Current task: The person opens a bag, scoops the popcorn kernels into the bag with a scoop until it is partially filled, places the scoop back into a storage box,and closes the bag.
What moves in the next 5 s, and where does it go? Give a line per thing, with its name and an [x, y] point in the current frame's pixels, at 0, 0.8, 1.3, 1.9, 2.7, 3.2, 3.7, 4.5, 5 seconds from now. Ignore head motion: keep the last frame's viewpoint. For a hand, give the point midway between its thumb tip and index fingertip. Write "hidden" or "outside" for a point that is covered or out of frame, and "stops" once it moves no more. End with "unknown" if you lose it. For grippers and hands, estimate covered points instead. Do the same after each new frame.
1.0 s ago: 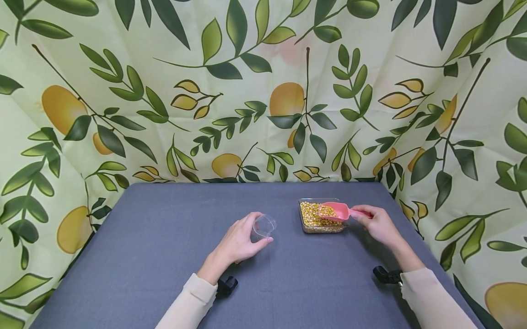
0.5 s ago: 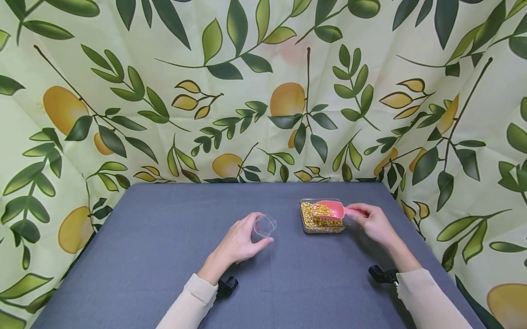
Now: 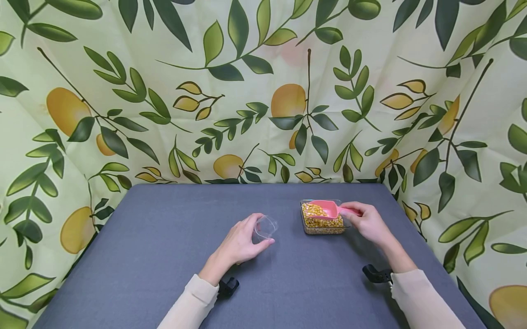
pink plastic scoop: [327, 209] [311, 213] [303, 216] [291, 218] [283, 220] [280, 222] [279, 222] [281, 221] [287, 220]
right hand: [344, 212] [327, 214] [319, 216] [306, 218] [297, 221] [294, 222] [293, 223] [295, 222] [301, 221]

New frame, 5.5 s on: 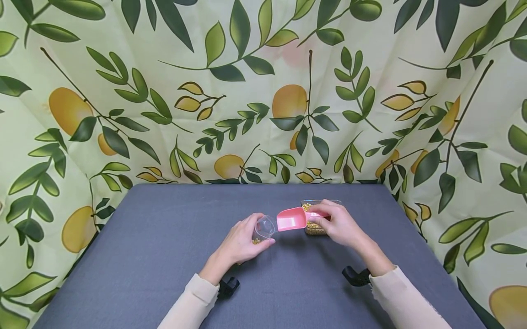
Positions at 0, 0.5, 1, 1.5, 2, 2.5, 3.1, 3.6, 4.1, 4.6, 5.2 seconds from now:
pink plastic scoop: [296, 218] [309, 215] [322, 213] [333, 212] [342, 211] [345, 213] [340, 217] [337, 218] stops
right hand: [311, 218] [325, 216] [338, 213] [350, 211] [359, 210] [361, 212] [356, 215] [352, 217] stops

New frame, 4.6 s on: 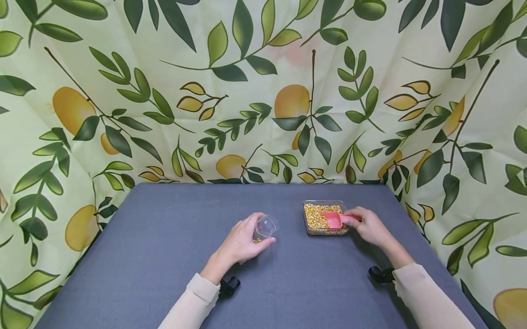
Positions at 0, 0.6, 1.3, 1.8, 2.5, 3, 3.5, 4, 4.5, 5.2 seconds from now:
pink plastic scoop: [334, 220] [337, 219] [338, 218] [338, 217] [336, 216] [332, 215] [326, 218] [318, 222] [308, 225] [298, 220]
right hand: [347, 220] [351, 220] [353, 219] [355, 218] [353, 217] [348, 217] [343, 219] [334, 223] [323, 225] [312, 221]

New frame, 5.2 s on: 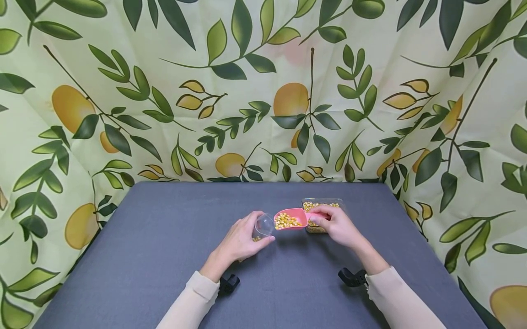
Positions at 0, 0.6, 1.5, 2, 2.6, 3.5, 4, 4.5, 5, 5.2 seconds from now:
pink plastic scoop: [296, 218] [286, 217] [279, 219] [277, 220] [277, 220] [284, 219] [291, 218] [299, 217] [309, 215] [313, 213]
right hand: [311, 219] [300, 218] [292, 219] [291, 219] [290, 220] [298, 218] [307, 217] [315, 216] [325, 214] [329, 213]

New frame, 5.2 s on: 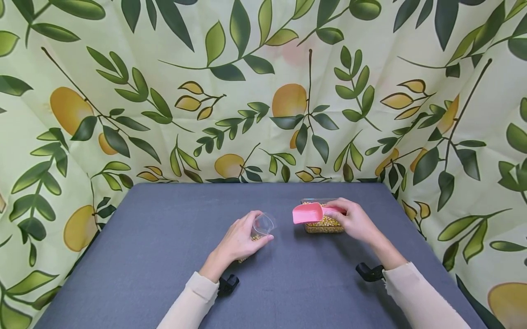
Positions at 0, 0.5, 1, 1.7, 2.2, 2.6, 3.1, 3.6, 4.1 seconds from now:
pink plastic scoop: [312, 213] [322, 211] [331, 211] [339, 213] [343, 213] [344, 213] [339, 216] [336, 217] [332, 218]
right hand: [328, 213] [339, 211] [347, 212] [356, 211] [360, 212] [359, 211] [354, 214] [350, 216] [347, 217]

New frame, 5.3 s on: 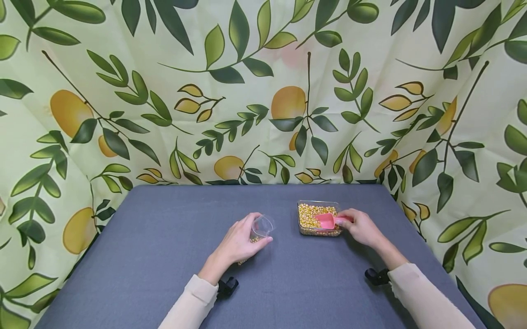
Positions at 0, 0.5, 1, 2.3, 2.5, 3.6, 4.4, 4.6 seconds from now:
pink plastic scoop: [327, 221] [327, 221] [330, 220] [329, 218] [329, 217] [312, 212] [294, 214] [289, 216]
right hand: [342, 221] [342, 221] [343, 221] [345, 219] [345, 217] [327, 213] [308, 215] [305, 216]

